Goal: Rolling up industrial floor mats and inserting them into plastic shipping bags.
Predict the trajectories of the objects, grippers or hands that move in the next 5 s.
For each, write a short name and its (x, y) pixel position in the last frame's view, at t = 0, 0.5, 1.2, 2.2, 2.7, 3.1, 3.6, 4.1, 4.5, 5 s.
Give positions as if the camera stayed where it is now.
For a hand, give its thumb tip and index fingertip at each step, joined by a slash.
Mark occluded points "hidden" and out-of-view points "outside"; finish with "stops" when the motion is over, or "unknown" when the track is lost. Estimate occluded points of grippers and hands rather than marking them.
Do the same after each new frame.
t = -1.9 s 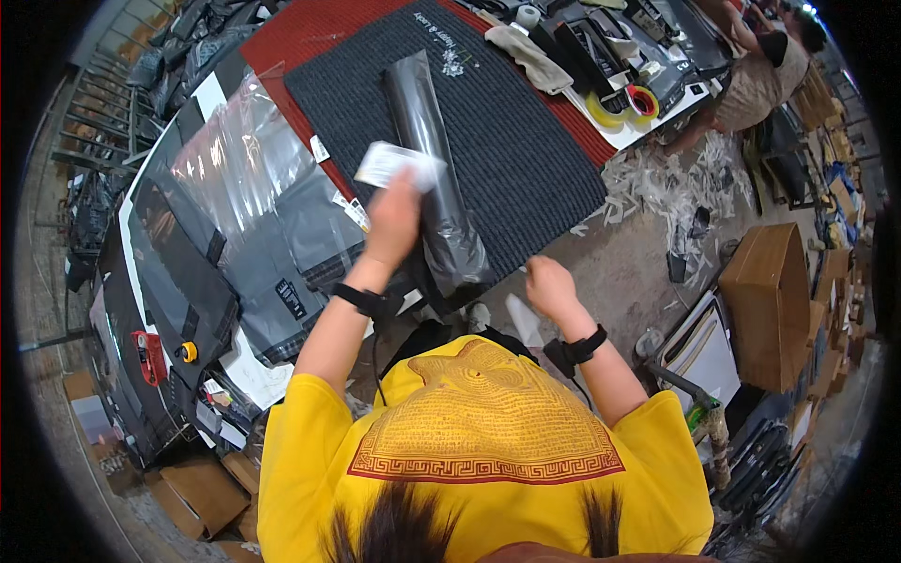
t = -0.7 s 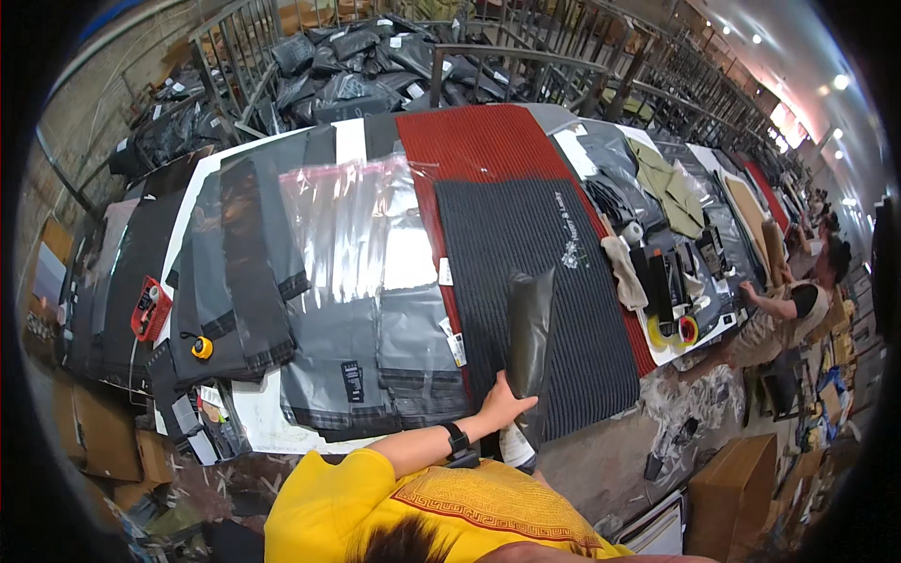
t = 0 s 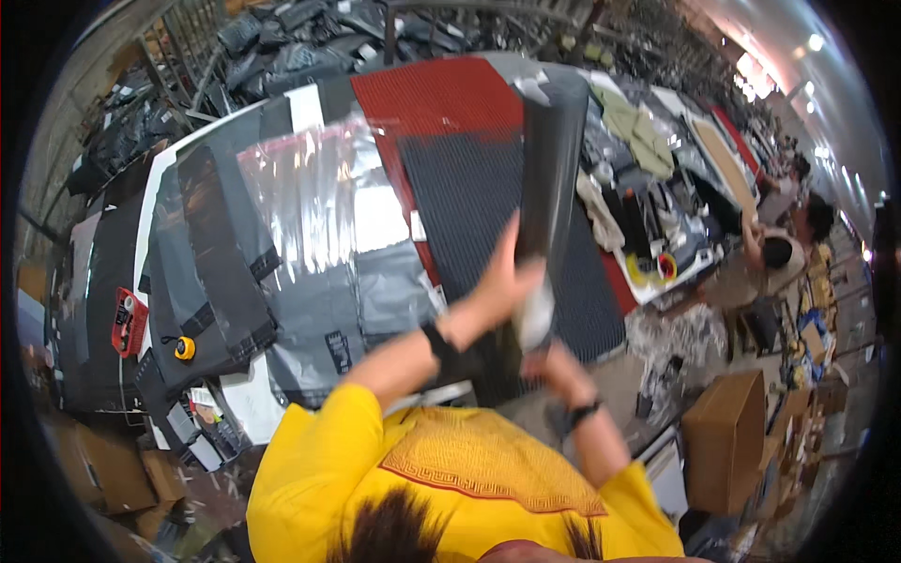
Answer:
dark gray Happy & Lucky mat: (493, 225) (493, 225) (501, 236) (511, 256) (513, 262) (518, 264) (518, 260) (516, 265) (514, 259) (509, 257)
white shipping label: (417, 225) (417, 225) (411, 227) (396, 300) stops
small black card: (338, 352) hidden hidden (343, 349) (369, 321) (501, 305) (501, 305) (501, 305) (501, 305) hidden
left hand: (540, 267)/(516, 213) (399, 253)/(396, 257) (394, 231)/(394, 230) (346, 368)/(339, 347) (369, 326)/(374, 314) (515, 403)/(526, 372) (506, 361)/(508, 332) (497, 353)/(497, 338) (499, 353)/(499, 330) (497, 317)/(501, 295)
right hand: (528, 362)/(524, 349) (467, 381)/(482, 339) (510, 366)/(509, 358) (522, 390)/(507, 366) (561, 369)/(553, 348) (592, 352)/(585, 341) (581, 336)/(581, 311) (573, 326)/(579, 308) (560, 330)/(565, 310) (545, 283)/(550, 280)

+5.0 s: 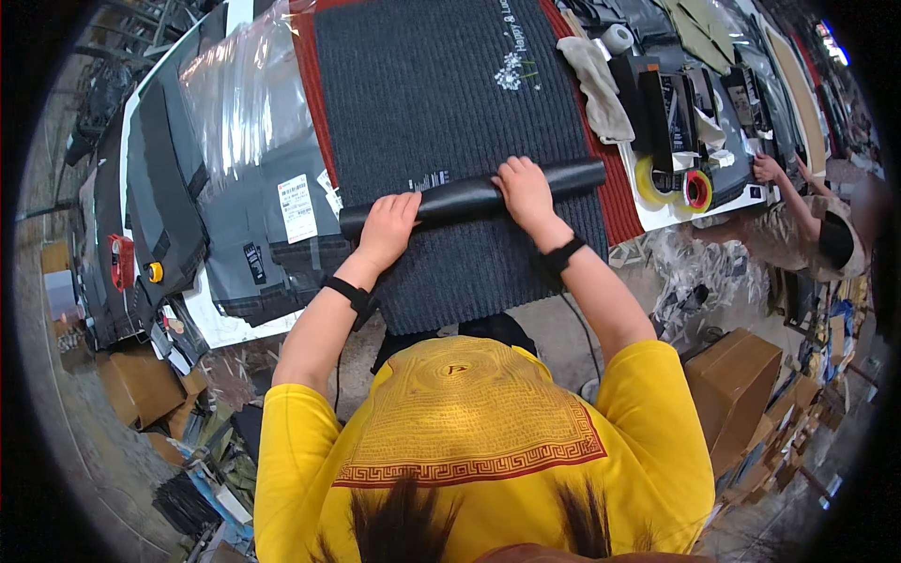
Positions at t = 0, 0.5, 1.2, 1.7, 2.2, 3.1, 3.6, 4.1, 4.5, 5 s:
dark gray Happy & Lucky mat: (453, 141) (474, 191) (473, 220) (474, 201) (473, 173) (451, 227) (469, 228) (618, 298) (452, 208) (396, 192)
clear plastic bag: (251, 106) (251, 106) (251, 106) (251, 106) (251, 106) (254, 97) (343, 63) (428, 134) (443, 150) (433, 142)
left hand: (417, 223)/(419, 197) (433, 252)/(439, 217) (429, 259)/(443, 222) (437, 243)/(442, 200) (443, 203)/(446, 148) (278, 72)/(279, 71) (402, 109)/(412, 86) (504, 228)/(517, 202) (375, 264)/(386, 258) (333, 238)/(343, 234)
right hand: (494, 181)/(502, 177) (485, 192)/(489, 180) (482, 209)/(490, 200) (465, 156)/(473, 124) (492, 197)/(487, 145) (478, 280)/(510, 239) (484, 280)/(521, 249) (590, 351)/(636, 349) (456, 260)/(496, 220) (388, 221)/(406, 178)

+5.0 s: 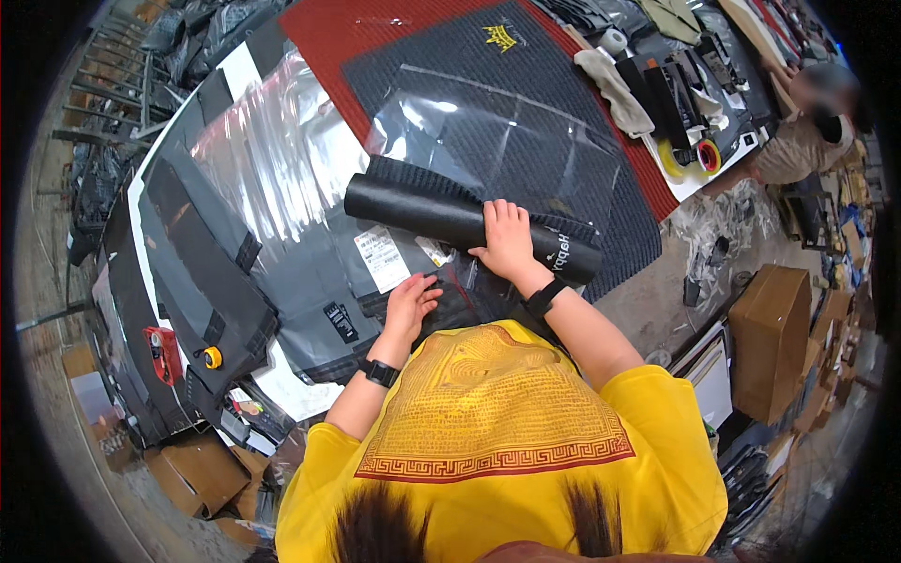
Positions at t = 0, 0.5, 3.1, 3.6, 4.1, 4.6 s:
dark gray Happy & Lucky mat: (472, 222) (479, 204) (514, 265) (528, 276) (525, 251) (486, 276)
clear plastic bag: (493, 169) (502, 149) (512, 262) (538, 270) (535, 250) (485, 285)
small black card: (341, 322) hidden (342, 320) (486, 219) hidden hidden
left hand: (421, 278)/(425, 274) (447, 205)/(447, 194) (344, 333)/(344, 325) (458, 213)/(463, 197) (487, 228)/(479, 237) (488, 277)/(479, 264)
right hand: (475, 250)/(487, 206) (483, 192)/(490, 179) (535, 288)/(538, 247) (523, 295)/(529, 258) (521, 271)/(530, 235) (518, 290)/(506, 277)

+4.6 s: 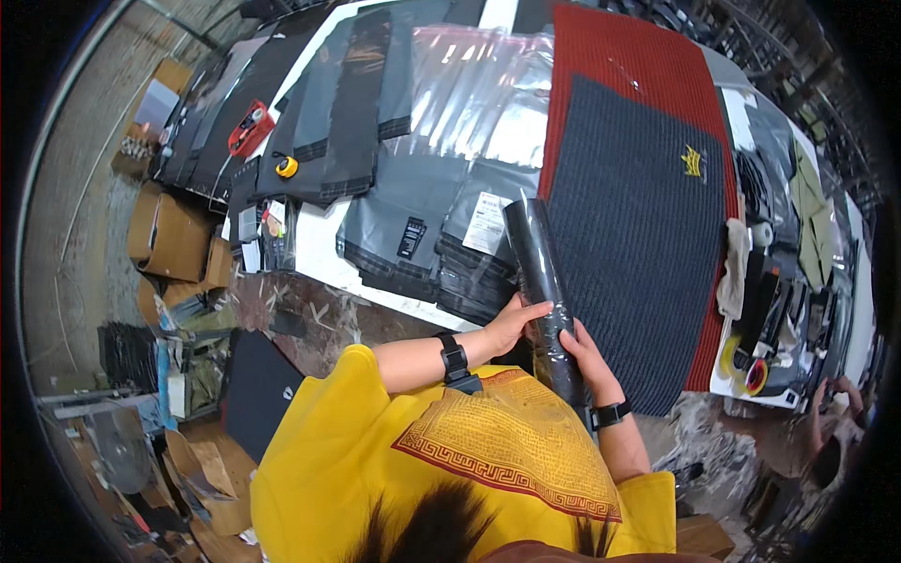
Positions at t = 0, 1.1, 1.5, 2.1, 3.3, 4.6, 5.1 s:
dark gray Happy & Lucky mat: (546, 303) (377, 251) (379, 253) (355, 258) (505, 351) hidden hidden
clear plastic bag: (546, 303) (377, 251) (379, 253) (355, 258) (481, 365) hidden hidden
long gray shipping bag: (356, 106) (353, 100) (335, 92) (348, 92) (588, 293) (578, 285) (545, 307)
left hand: (548, 304)/(548, 292) (363, 173)/(364, 172) (351, 175)/(354, 169) (357, 202)/(358, 198) (497, 339)/(495, 345) (452, 335)/(449, 331) (423, 366)/(417, 363)
right hand: (560, 332)/(556, 319) (372, 263)/(404, 265) (371, 234)/(401, 257) (365, 235)/(357, 247) (530, 350)/(528, 360) (508, 376)/(514, 375) (470, 378)/(478, 369)

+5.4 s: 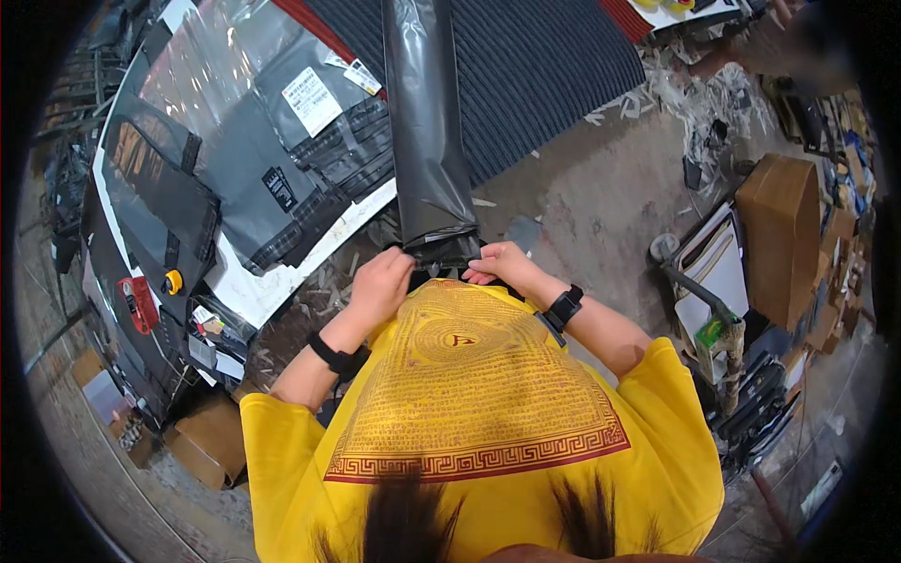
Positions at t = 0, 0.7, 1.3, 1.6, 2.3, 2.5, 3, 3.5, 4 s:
white shipping label: (311, 101) (311, 101) (311, 101) (311, 101) (313, 97) (303, 102) (412, 126) (475, 189) (441, 56)
long gray shipping bag: (425, 120) (423, 124) (420, 19) (417, 12) (442, 35) stops
left hand: (414, 268)/(410, 266) (364, 312)/(368, 301) (405, 116)/(393, 114) (411, 96)/(414, 110) (322, 120)/(299, 129) (313, 125)/(294, 124) (425, 179)/(427, 140) (461, 196)/(468, 186) (429, 94)/(431, 81)
right hand: (472, 263)/(474, 268) (480, 265)/(486, 272) (494, 111)/(488, 111) (426, 111)/(469, 85) outside outside (466, 186)/(454, 183) (471, 193)/(467, 192) (536, 205)/(533, 196)

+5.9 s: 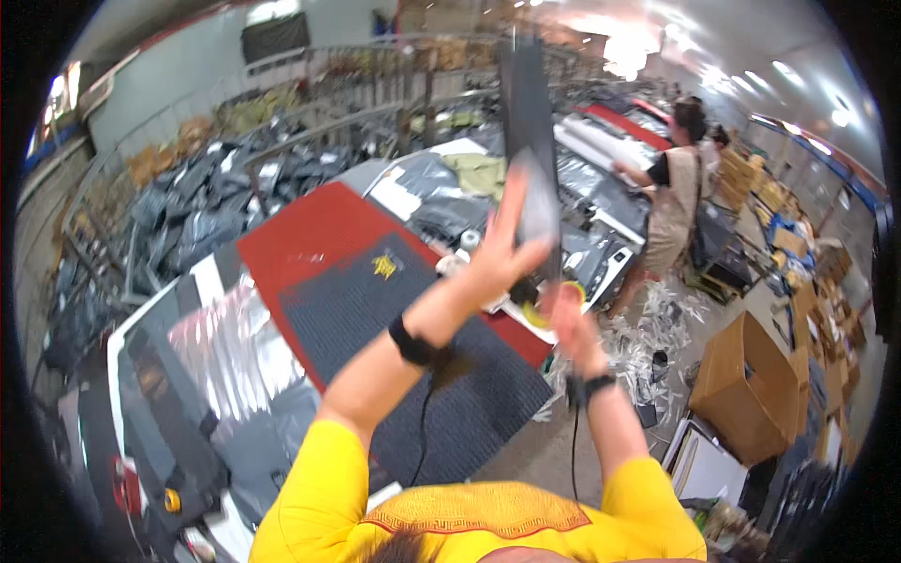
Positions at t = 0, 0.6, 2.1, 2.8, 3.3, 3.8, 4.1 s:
dark gray crown mat: (415, 352) (408, 356) (386, 365) (398, 369) (399, 371) (397, 363) (401, 364)
small black card: (283, 481) (283, 481) (283, 481) (266, 464) (368, 408) stops
left hand: (539, 260)/(512, 186) (410, 475)/(390, 464) (287, 472)/(276, 451) (272, 476)/(270, 471) (407, 494)/(411, 471) (402, 466)/(388, 441) (398, 468)/(392, 458)
right hand: (570, 321)/(559, 310) (448, 468)/(436, 457) (431, 491)/(400, 472) (473, 454)/(447, 440) (490, 446)/(472, 439) (469, 422)/(460, 406) (477, 426)/(474, 411)

